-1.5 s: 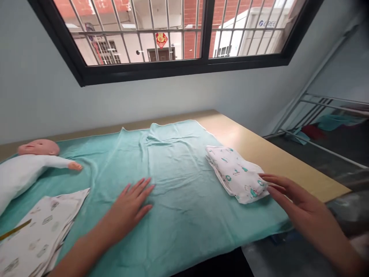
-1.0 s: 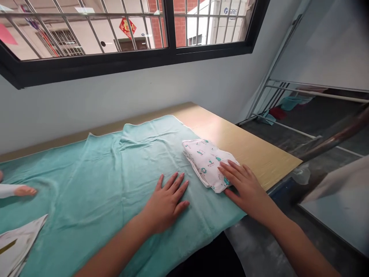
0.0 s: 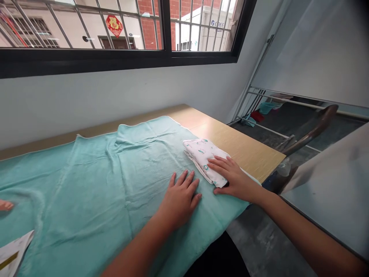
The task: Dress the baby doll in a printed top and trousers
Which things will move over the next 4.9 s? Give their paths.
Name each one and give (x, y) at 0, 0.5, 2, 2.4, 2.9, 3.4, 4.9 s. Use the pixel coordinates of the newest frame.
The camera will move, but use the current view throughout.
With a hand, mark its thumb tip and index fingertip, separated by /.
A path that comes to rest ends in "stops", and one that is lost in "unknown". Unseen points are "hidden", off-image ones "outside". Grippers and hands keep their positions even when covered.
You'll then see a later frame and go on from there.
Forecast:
white printed baby top: (206, 158) (211, 157) (192, 125) (170, 139) (162, 146) (120, 148) (122, 172)
left hand: (201, 195)/(201, 180) (201, 195)/(201, 181) (190, 181)/(190, 171) (139, 156)/(152, 150) (137, 158)/(139, 153) (90, 163)/(87, 160) (96, 192)/(97, 187)
right hand: (216, 186)/(207, 166) (230, 167)/(219, 156) (187, 98)/(193, 103) (171, 109)/(169, 116) (172, 126)/(170, 123) (151, 142)/(146, 138) (148, 170)/(145, 172)

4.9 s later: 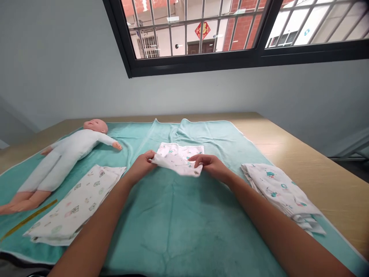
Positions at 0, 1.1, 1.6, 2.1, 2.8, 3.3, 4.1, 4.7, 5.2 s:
white printed baby top: (179, 158) (166, 157) (155, 180) (170, 172) (178, 170) (181, 169) (186, 160) (184, 160) (181, 160)
right hand: (198, 168)/(196, 168) (123, 193)/(132, 195) (178, 146)/(182, 137) (181, 136)/(180, 138) (207, 128)/(213, 132) (196, 143)/(197, 142) (198, 134)/(197, 130) (183, 146)/(185, 141) (181, 155)/(178, 152)

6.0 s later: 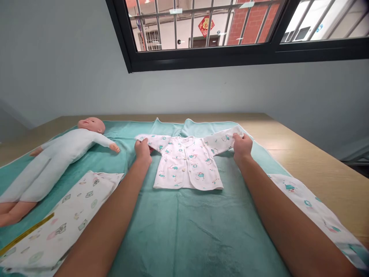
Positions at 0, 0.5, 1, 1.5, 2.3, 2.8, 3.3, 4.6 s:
right hand: (234, 135)/(233, 137) (240, 144)/(239, 137) (211, 145)/(210, 140) (217, 144)/(218, 143) (186, 156)/(193, 159) (188, 160)/(188, 160) (204, 149)/(206, 151) (228, 145)/(228, 151)

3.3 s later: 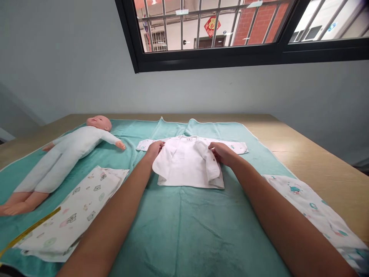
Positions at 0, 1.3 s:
left hand: (166, 146)/(167, 144) (159, 142)/(159, 145)
right hand: (208, 149)/(210, 150) (232, 145)/(232, 151)

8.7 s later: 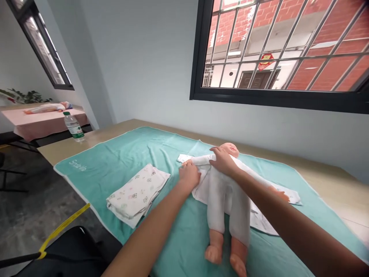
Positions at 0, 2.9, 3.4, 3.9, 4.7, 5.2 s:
white printed baby top: (206, 185) (209, 182) (210, 181) (207, 177) (204, 179) (222, 168)
baby doll with white body: (229, 177) hidden hidden (231, 178) (229, 177) (237, 185)
left hand: (199, 173)/(196, 166) (215, 162)/(217, 159) (213, 160)/(214, 158) (207, 158)/(210, 155) (212, 163)/(210, 164) (246, 164)/(247, 167)

